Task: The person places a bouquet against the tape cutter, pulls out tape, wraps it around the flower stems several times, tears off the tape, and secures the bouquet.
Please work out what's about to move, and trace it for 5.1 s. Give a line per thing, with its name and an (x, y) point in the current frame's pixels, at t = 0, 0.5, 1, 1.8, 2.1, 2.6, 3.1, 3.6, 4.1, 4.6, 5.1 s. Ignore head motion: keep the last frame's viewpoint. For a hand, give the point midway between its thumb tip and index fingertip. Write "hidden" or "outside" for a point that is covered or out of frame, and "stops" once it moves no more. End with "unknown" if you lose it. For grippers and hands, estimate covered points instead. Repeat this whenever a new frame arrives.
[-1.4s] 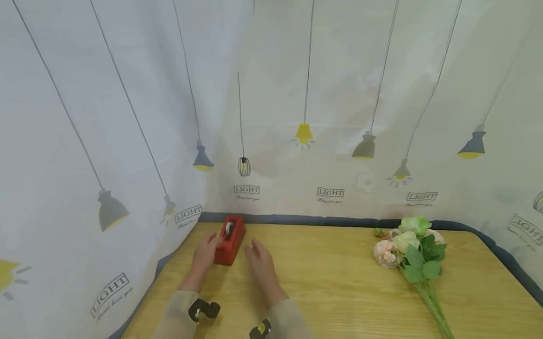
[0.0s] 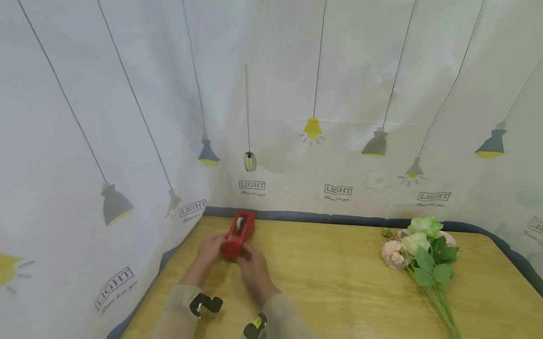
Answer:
red tape dispenser: (238, 235) (268, 236) (310, 248) (332, 249) (332, 249) (333, 250) (333, 250) (332, 245) (334, 245) (340, 248) (340, 248)
left hand: (231, 233) (261, 235) (305, 244) (322, 245) (322, 245) (322, 245) (322, 244) (320, 238) (320, 238) (318, 237) (332, 235)
right hand: (238, 244) (270, 241) (315, 249) (336, 249) (335, 248) (336, 249) (335, 247) (334, 241) (334, 241) (347, 238) (389, 231)

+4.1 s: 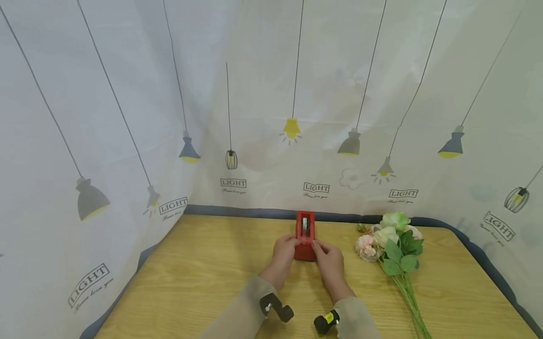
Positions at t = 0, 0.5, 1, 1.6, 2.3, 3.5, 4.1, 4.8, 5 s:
flower bouquet: (396, 258) (396, 258) (396, 258) (396, 258) (396, 258) (391, 257) (360, 240) (295, 246) (283, 248)
left hand: (299, 234) (296, 232) (309, 230) (358, 250) (398, 265) (392, 272) (370, 261) (319, 255) (307, 253)
right hand: (312, 236) (324, 233) (361, 225) (403, 246) (403, 298) (401, 309) (390, 291) (348, 267) (336, 265)

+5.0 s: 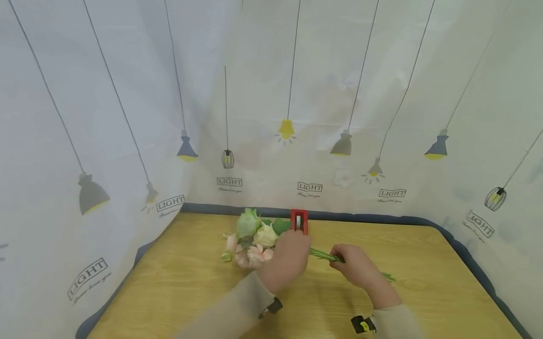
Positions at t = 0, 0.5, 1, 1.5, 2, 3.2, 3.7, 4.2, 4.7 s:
flower bouquet: (277, 244) (260, 260) (256, 260) (252, 259) (251, 261) stops
left hand: (301, 249) (282, 258) (278, 260) (276, 260) (286, 263) (292, 220) (292, 229) stops
right hand: (328, 260) (311, 266) (303, 266) (300, 265) (300, 265) (300, 257) (305, 239) (300, 231) (298, 234)

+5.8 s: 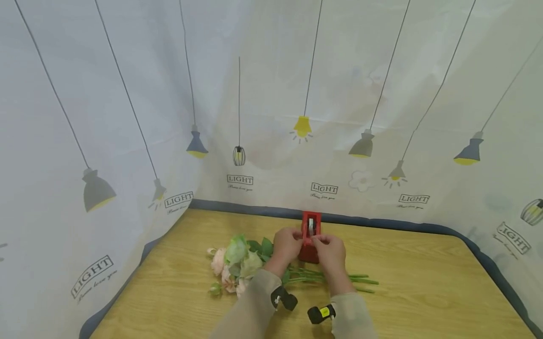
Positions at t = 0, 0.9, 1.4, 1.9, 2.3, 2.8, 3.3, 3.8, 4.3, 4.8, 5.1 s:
right hand: (312, 235) (311, 243) (309, 248) (310, 251) (309, 257) (310, 262) (309, 267) (307, 275) (307, 277) (308, 277) (308, 272)

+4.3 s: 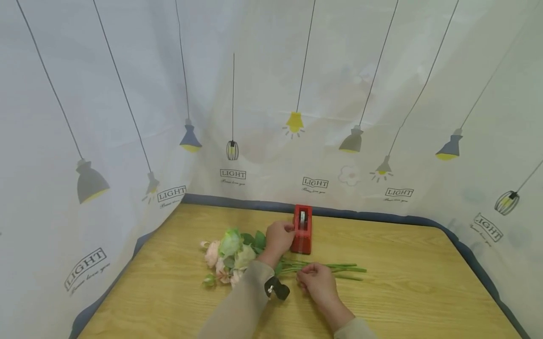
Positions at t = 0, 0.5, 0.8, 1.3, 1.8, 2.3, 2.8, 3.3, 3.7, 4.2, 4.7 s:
left hand: (295, 226) (295, 225) (295, 225) (295, 226) (295, 225) (295, 226) (295, 226) (295, 226) (295, 225) (298, 218) (300, 238)
right hand: (298, 267) (300, 267) (300, 263) (299, 262) (298, 264) (299, 261) (310, 263) (311, 265) (307, 266) stops

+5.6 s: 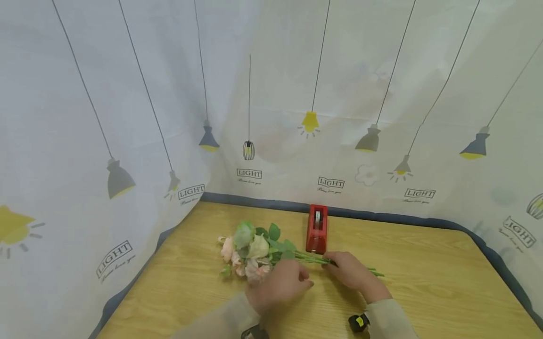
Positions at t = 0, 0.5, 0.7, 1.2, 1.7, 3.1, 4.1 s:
flower bouquet: (270, 251) (271, 246) (271, 245) (271, 242) (271, 239) stops
left hand: (308, 278) (310, 264) (311, 262) (309, 240) (308, 237) (308, 239) (304, 236)

